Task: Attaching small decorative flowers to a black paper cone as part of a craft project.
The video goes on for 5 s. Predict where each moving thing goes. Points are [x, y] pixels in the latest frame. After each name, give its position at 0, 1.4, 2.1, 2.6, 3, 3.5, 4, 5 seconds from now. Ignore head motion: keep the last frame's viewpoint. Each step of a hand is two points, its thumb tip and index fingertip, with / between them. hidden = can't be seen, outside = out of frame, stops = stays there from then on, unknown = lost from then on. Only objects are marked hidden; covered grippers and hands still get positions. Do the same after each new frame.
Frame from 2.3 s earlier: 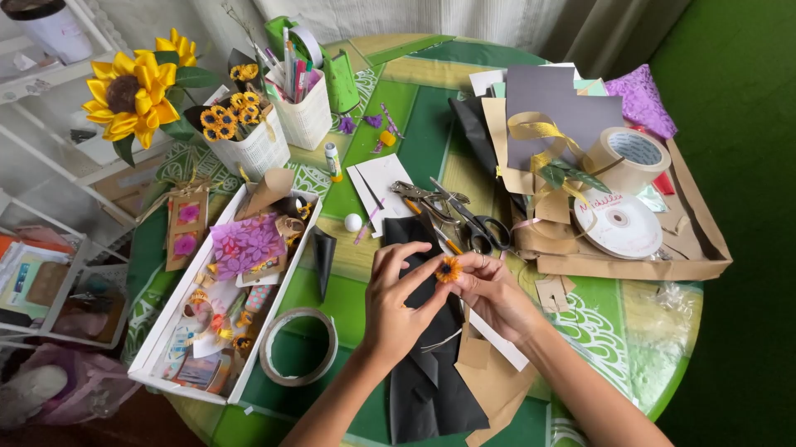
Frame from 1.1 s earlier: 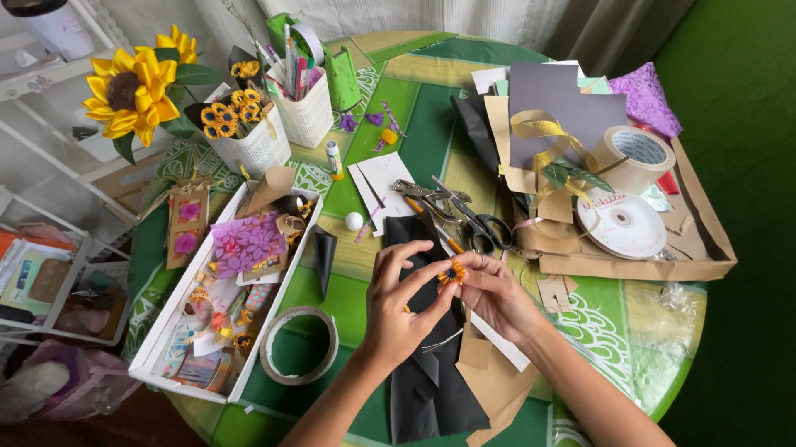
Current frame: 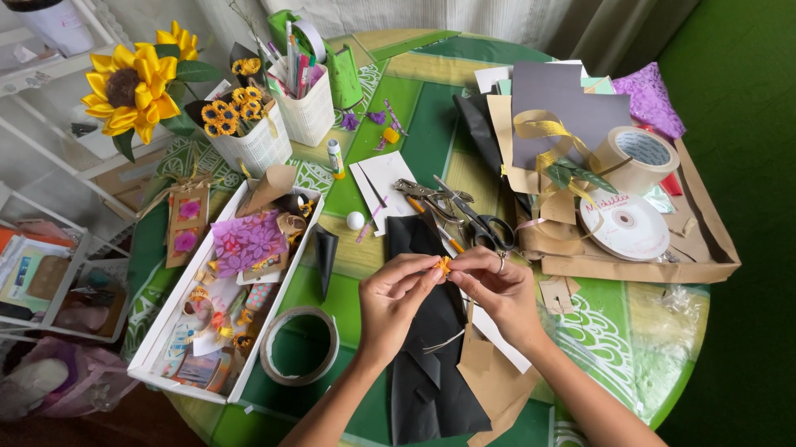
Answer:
right hand: [449, 277]/[445, 267] [440, 278]/[440, 269] [455, 267]/[449, 254] [466, 267]/[451, 257] [460, 265]/[448, 260] stops

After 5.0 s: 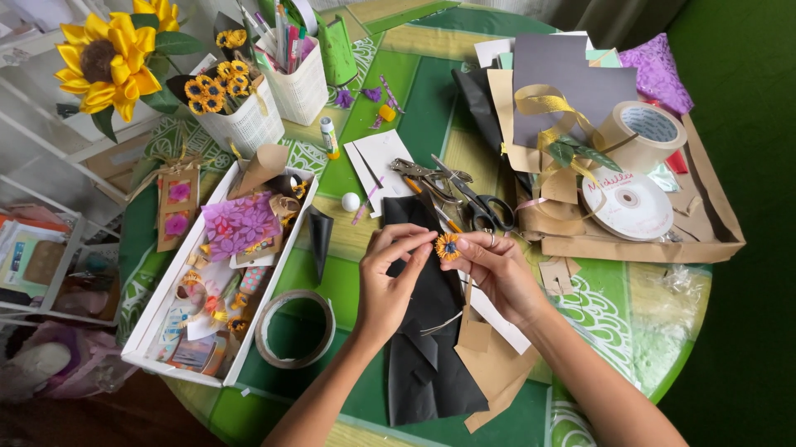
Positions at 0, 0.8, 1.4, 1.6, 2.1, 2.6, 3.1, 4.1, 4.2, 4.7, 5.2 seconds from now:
small orange paper sunflower: [448, 246] [444, 248] [444, 250] [444, 253] [449, 242] [452, 238] [448, 243] [426, 242] stops
black paper cone: [318, 238] [318, 238] [318, 238] [318, 238] [318, 238] [318, 238] [337, 220] [412, 252] stops
left hand: [429, 246]/[437, 232] [446, 255]/[442, 234] [453, 261]/[440, 233] [446, 260]/[440, 245] [436, 252]/[429, 221] [325, 253]/[305, 259] [343, 242]/[327, 226] [444, 264]/[423, 235] [444, 266]/[425, 235] [442, 266]/[421, 236] [441, 269]/[418, 237]
right hand: [460, 243]/[446, 236] [457, 245]/[449, 237] [458, 248]/[450, 239] [452, 248]/[442, 243] [455, 246]/[453, 239] [455, 241]/[456, 235] [454, 244]/[453, 240] [430, 233]/[428, 231] [429, 234]/[432, 229] [425, 235]/[429, 228] [423, 221]/[418, 212]

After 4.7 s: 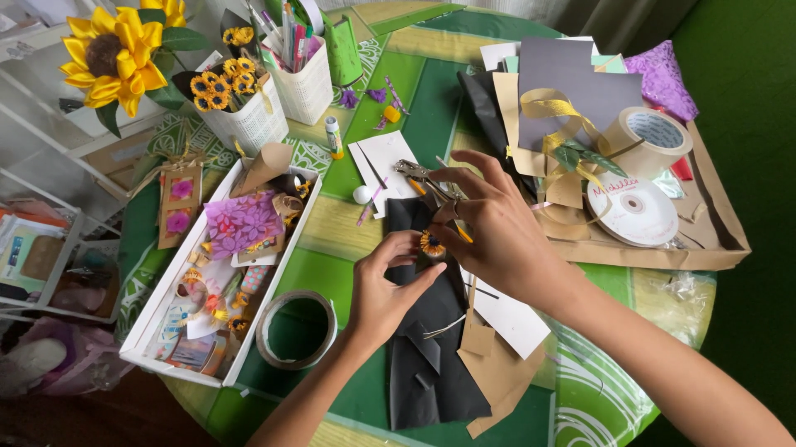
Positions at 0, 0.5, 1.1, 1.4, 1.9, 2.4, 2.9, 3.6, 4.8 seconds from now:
small orange paper sunflower: [432, 243] [430, 241] [427, 248] [425, 239] [422, 244] [413, 247] [414, 246] [409, 243] [388, 231]
small orange paper sunflower: [405, 298] [405, 298] [405, 298] [405, 298] [405, 298] [405, 298] [405, 298] [405, 298] [440, 250]
black paper cone: [427, 252] [425, 252] [419, 258] [420, 258] [418, 259] [409, 260] [404, 260] [402, 256] [385, 245]
left hand: [449, 266]/[428, 236] [447, 270]/[425, 237] [439, 270]/[426, 245] [438, 270]/[424, 244] [436, 269]/[422, 240] [430, 267]/[421, 238] [427, 264]/[414, 239] [425, 263]/[410, 236] [413, 262]/[396, 235]
right hand: [433, 234]/[436, 228] [432, 220]/[428, 210] [429, 263]/[420, 239] [430, 246]/[426, 234] [426, 257]/[423, 234] [423, 267]/[412, 240] [433, 280]/[408, 253] [460, 252]/[431, 240] [454, 250]/[451, 250]

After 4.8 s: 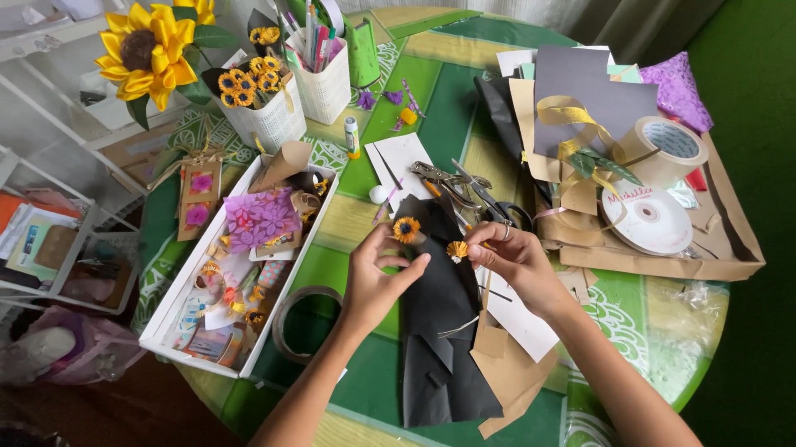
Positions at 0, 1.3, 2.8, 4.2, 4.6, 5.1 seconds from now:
black paper cone: [407, 242] [365, 236] stops
left hand: [430, 261]/[414, 234] [456, 278]/[450, 252] [454, 274]/[448, 244] [450, 274]/[436, 230] [455, 271]/[451, 249] [454, 270]/[458, 258]
right hand: [471, 250]/[468, 250] [461, 270]/[458, 260] [456, 264]/[452, 253] [452, 267]/[451, 256] stops

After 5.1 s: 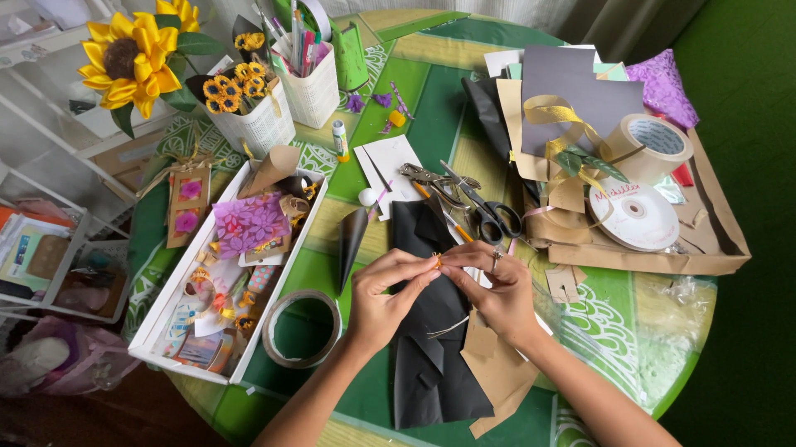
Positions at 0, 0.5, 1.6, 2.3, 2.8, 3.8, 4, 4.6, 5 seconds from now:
small orange paper sunflower: [438, 261] [428, 254] [440, 266] [434, 267] [442, 260] [449, 254] [453, 253] [456, 273] [456, 280]
black paper cone: [352, 238] [352, 238] [352, 238] [352, 238] [352, 238] [352, 230] [364, 234] [422, 279] [435, 273]
left hand: [439, 271]/[443, 259] [420, 256]/[421, 241] [431, 267]/[430, 265] [429, 263]/[426, 265] [430, 265]/[432, 264] [365, 240]/[347, 237] [376, 243]/[356, 220] [411, 266]/[421, 231] [429, 277]/[439, 248]
right hand: [437, 268]/[438, 262] [441, 265]/[434, 247] [452, 260]/[431, 265] [430, 277]/[430, 256] [445, 264]/[442, 245] [460, 254]/[444, 236] [463, 254]/[449, 236] [461, 274]/[458, 252] [462, 279]/[461, 260]

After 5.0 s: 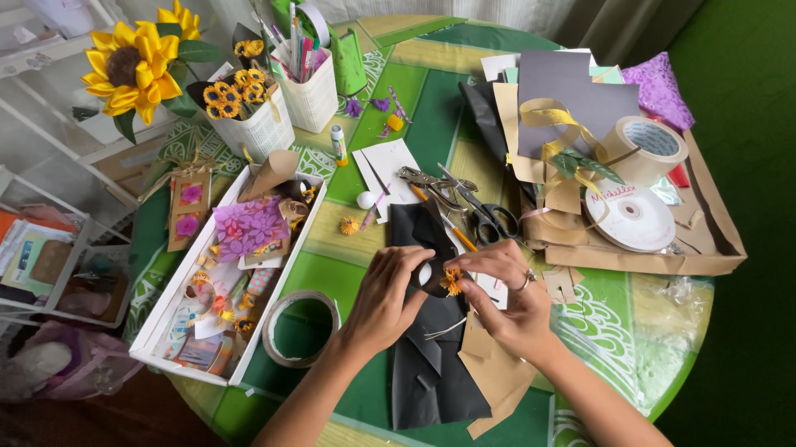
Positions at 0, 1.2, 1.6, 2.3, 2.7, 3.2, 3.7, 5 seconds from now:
small orange paper sunflower: [451, 282] [440, 268] [448, 260] [439, 267] [436, 270] stops
left hand: [426, 280]/[435, 250] [444, 290]/[443, 258] [452, 291]/[439, 260] [446, 291]/[438, 260] [439, 291]/[438, 256] [442, 292]/[443, 264] [445, 292]/[446, 264] [440, 295]/[445, 270]
right hand: [457, 281]/[456, 262] [450, 271]/[449, 262] [454, 270]/[455, 269] [451, 278]/[451, 279] [444, 282]/[441, 282] [444, 281]/[441, 278] [446, 279]/[446, 279] [439, 288]/[437, 279]

